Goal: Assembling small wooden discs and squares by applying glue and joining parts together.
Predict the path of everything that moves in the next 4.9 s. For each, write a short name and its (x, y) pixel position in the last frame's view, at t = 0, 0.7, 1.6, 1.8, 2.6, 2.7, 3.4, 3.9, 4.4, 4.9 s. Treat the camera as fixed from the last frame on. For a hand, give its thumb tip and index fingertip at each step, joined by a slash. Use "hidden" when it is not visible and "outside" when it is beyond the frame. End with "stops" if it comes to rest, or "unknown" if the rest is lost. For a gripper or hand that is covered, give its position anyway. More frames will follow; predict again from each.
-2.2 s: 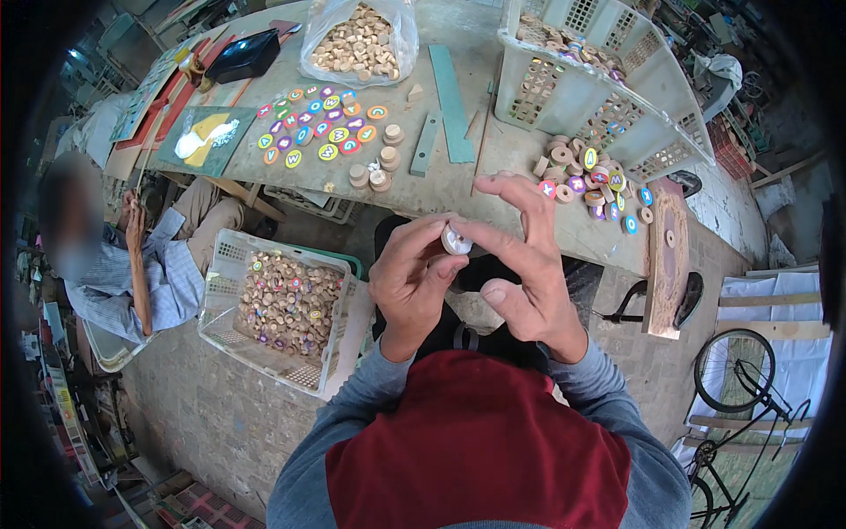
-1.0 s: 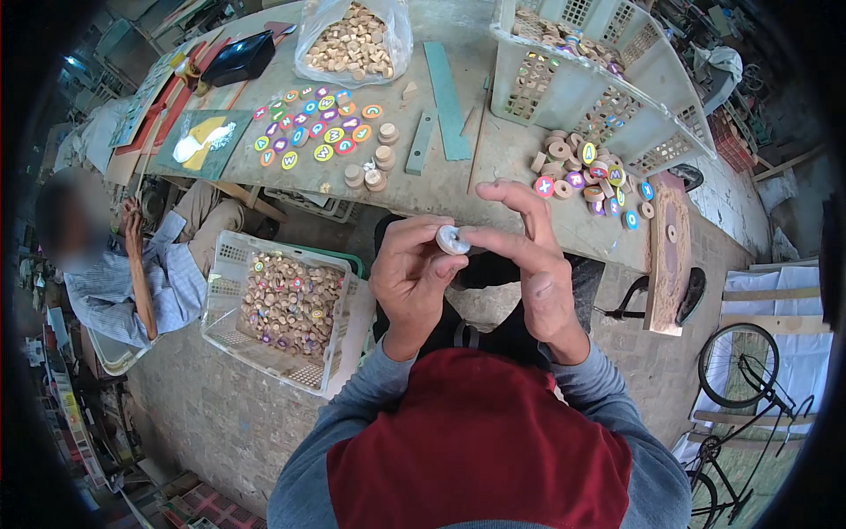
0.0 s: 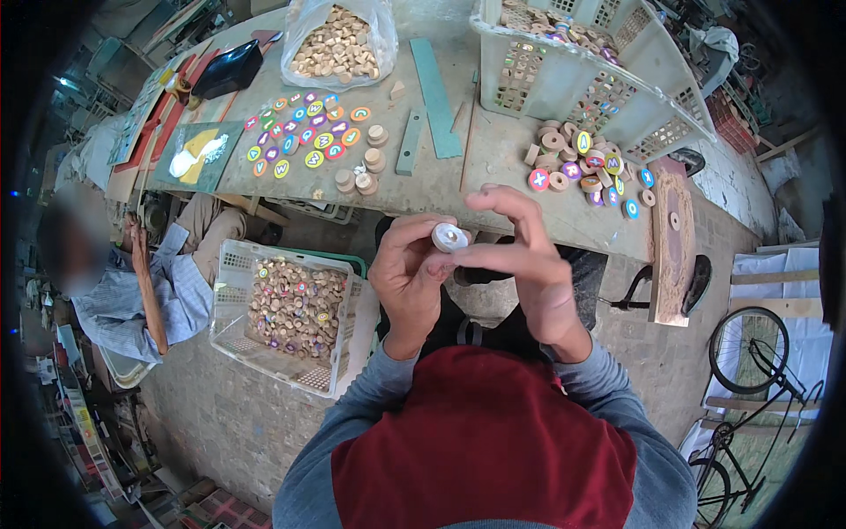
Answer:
wooden disc with purple letter face: (449, 238) (469, 238) (491, 255) (490, 260) (521, 262) stops
plain wooden disc with center hole: (674, 221) (674, 221) (674, 221) (668, 226) (634, 249) (593, 263) (532, 266) stops
left hand: (444, 260)/(430, 221) (443, 248)/(462, 221) (467, 256)/(491, 234) (466, 261)/(491, 238) (493, 255)/(522, 236) (492, 258)/(521, 238) (502, 259)/(523, 230) stops
right hand: (557, 292)/(465, 243) (572, 270)/(546, 241) (696, 236)/(708, 193) (680, 229)/(684, 184) (643, 270)/(661, 177) (599, 285)/(646, 180) (544, 295)/(566, 200) (539, 294)/(560, 201) (538, 293)/(554, 201) (533, 291)/(557, 200)

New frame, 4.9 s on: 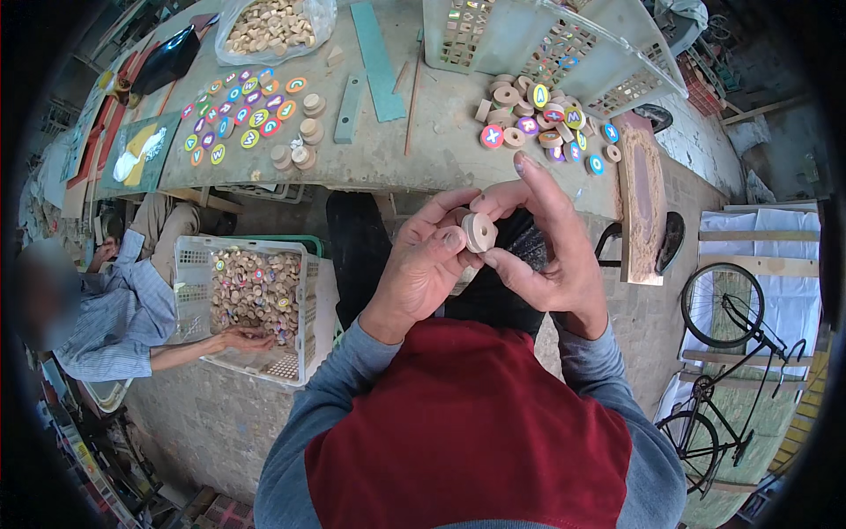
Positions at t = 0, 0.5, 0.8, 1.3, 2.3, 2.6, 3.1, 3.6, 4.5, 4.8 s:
wooden disc with purple letter face: (471, 233) (470, 234) (462, 230) (449, 209) (420, 213) (423, 223) (422, 230) (425, 222) (456, 234) (455, 232)
plain wooden disc with center hole: (482, 231) (482, 234) (472, 229) (456, 203) (420, 209) (425, 222) (433, 232) (435, 221) (465, 235) (464, 234)
right hand: (492, 258)/(512, 155) (492, 262)/(509, 158) (519, 246)/(558, 141) (490, 276)/(521, 210) (508, 207)/(497, 204) (497, 216)/(479, 208) (482, 223)/(457, 215) (499, 214)/(462, 199) (450, 265)/(524, 194) (450, 260)/(522, 191)

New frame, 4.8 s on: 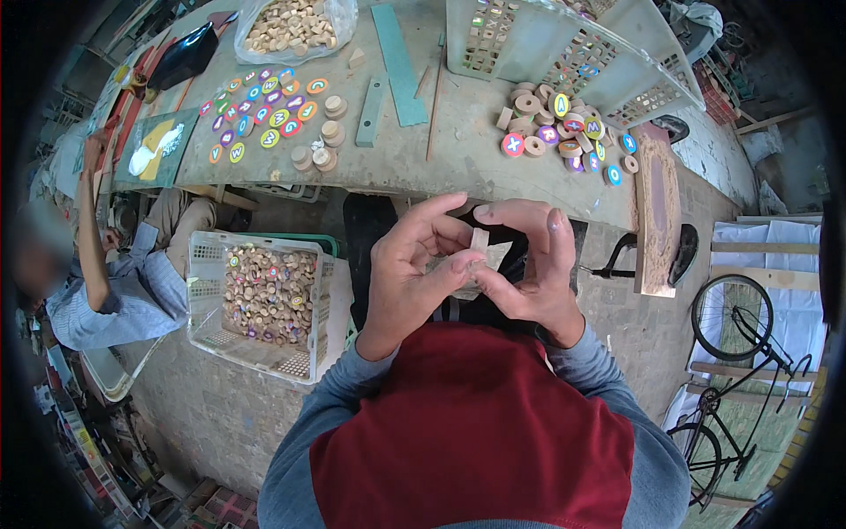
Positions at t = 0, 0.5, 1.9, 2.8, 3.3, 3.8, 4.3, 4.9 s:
wooden disc with purple letter face: (476, 241) (474, 245) (458, 241) (405, 234) (370, 231) (333, 251) (321, 250) (318, 249)
plain wooden disc with center hole: (484, 242) (482, 246) (468, 245) (409, 231) (375, 228) (334, 246) (322, 246) (319, 244)
right hand: (469, 267)/(544, 204) (467, 278)/(553, 204) (461, 278)/(552, 204) (484, 222)/(495, 191) (477, 227)/(476, 183) (366, 81)/(386, 78) outside/(327, 4) (337, 18)/(335, 18)

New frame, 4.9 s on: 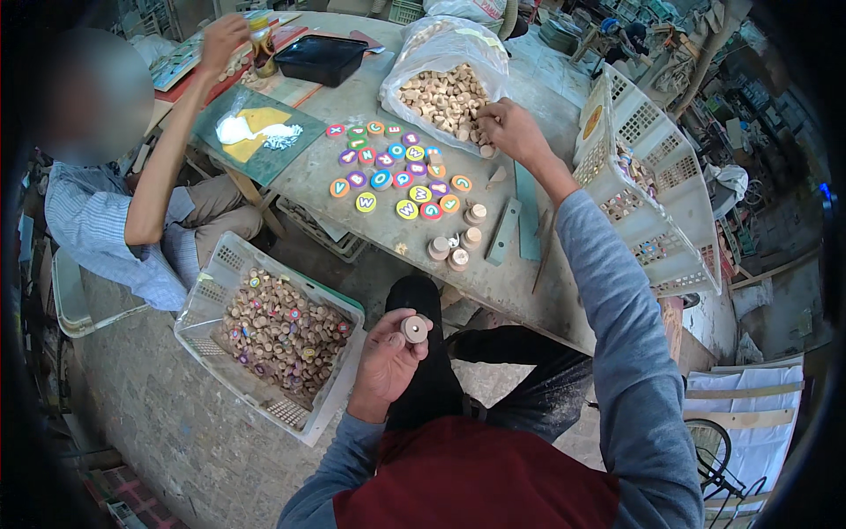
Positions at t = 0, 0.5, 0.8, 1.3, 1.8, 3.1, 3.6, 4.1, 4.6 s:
wooden disc with purple letter face: (412, 332) (403, 330) (407, 329) (406, 330) (406, 331) (534, 338) (540, 342) stops
plain wooden disc with center hole: (415, 328) (404, 328) (409, 325) (409, 326) (409, 327) (541, 340) (545, 344) stops
small wooden knob peg: hidden hidden hidden hidden (471, 105) (571, 343) (567, 345) (563, 346) (560, 347)
right hand: (486, 121)/(479, 118) (498, 106)/(496, 89) (478, 115)/(472, 106) (460, 115)/(457, 111) (470, 102)/(468, 100) (570, 357)/(582, 331) (567, 359)/(576, 337) (565, 360)/(572, 338) (562, 360)/(568, 338)

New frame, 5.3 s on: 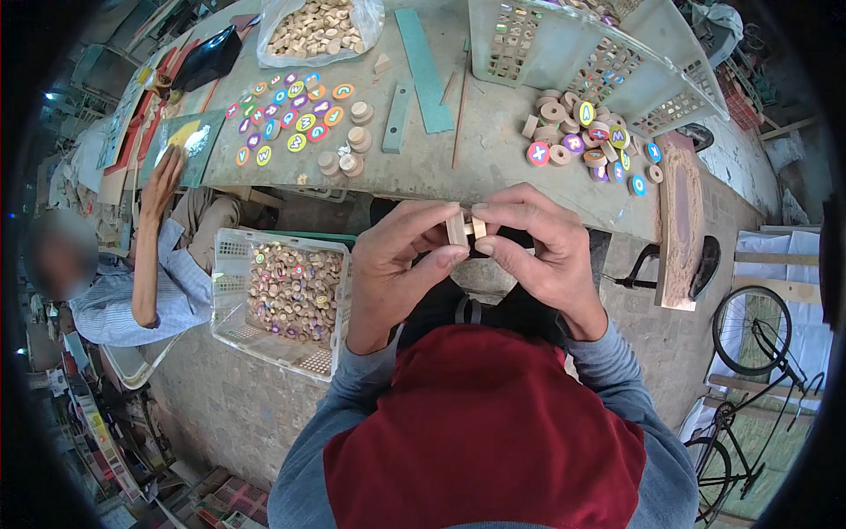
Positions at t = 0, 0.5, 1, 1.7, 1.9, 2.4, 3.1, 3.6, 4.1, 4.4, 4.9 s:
wooden disc with purple letter face: (452, 229) (446, 215) (462, 210) (457, 209) (461, 216) (461, 224) (460, 223) (457, 218) (451, 219) (471, 184) (465, 108)
plain wooden disc with center hole: (460, 227) (450, 209) (464, 204) (459, 202) (466, 211) (467, 221) (466, 221) (462, 216) (457, 217) (479, 178) hidden
small wooden knob peg: (476, 227) (459, 197) (464, 188) (464, 187) (476, 200) (481, 214) (481, 217) (477, 213) (471, 213) (491, 169) hidden
left hand: (457, 252)/(454, 204) (419, 210)/(452, 196) (429, 202)/(464, 188) (429, 206)/(459, 191) (450, 221)/(448, 180) (468, 239)/(430, 173) (457, 236)/(426, 171) (446, 223)/(431, 176) (447, 228)/(425, 174) (425, 224)/(412, 177) (396, 238)/(395, 207)
right hand: (487, 244)/(478, 215) (518, 216)/(522, 195) (482, 234)/(516, 140) (470, 232)/(506, 135) (473, 241)/(504, 133) (474, 249)/(504, 133) (469, 249)/(505, 135) (464, 243)/(499, 135) (461, 244)/(496, 132) (485, 201)/(513, 95) (489, 116)/(460, 68)

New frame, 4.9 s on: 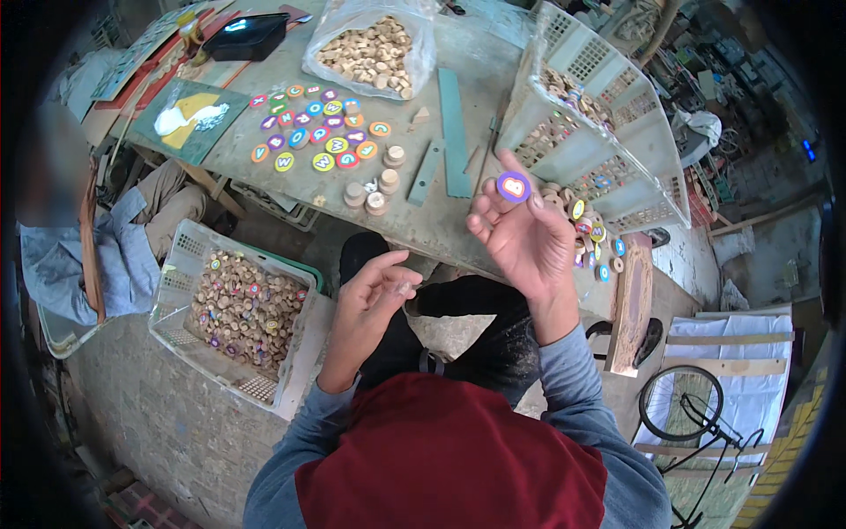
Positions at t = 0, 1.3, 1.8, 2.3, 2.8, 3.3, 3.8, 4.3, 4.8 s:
wooden disc with purple letter face: (513, 188) (414, 143) stops
left hand: (402, 281)/(404, 252) (381, 284)/(383, 275) (344, 263)/(355, 283) (397, 255)/(409, 261) (503, 216)/(506, 208) (510, 225)/(514, 212) (519, 223)/(520, 210) (512, 223)/(514, 210) (508, 220)/(509, 208)
right hand: (532, 200)/(507, 150) (473, 133)/(478, 106) (522, 233)/(516, 255) (498, 241)/(495, 241) (543, 301)/(545, 309) (547, 246)/(552, 230) (595, 251)/(606, 243) (647, 304)/(653, 297) (634, 310)/(641, 302)

